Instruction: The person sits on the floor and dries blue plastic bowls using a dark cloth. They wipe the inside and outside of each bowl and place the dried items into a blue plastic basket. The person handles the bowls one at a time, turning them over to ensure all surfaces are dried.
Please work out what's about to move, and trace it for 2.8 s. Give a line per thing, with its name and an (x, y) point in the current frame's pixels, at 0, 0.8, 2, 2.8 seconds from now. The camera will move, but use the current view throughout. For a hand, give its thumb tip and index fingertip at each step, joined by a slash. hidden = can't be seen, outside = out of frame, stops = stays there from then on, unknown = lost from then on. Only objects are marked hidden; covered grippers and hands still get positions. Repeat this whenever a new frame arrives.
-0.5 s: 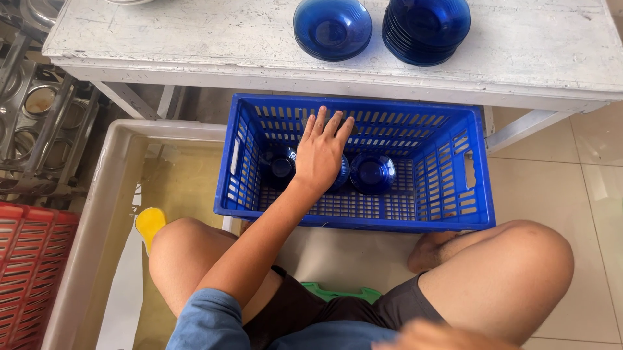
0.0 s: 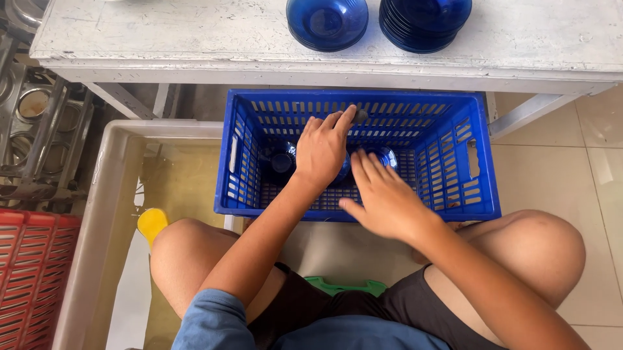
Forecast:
dark gray cloth: (359, 117) (359, 93) (349, 101) (354, 91)
left hand: (349, 126)/(352, 107) (360, 104)/(363, 100) (335, 44)/(336, 26) (319, 32)/(333, 28)
right hand: (343, 202)/(352, 156) (351, 122)/(346, 106) (355, 102)/(345, 89) (362, 90)/(352, 76)

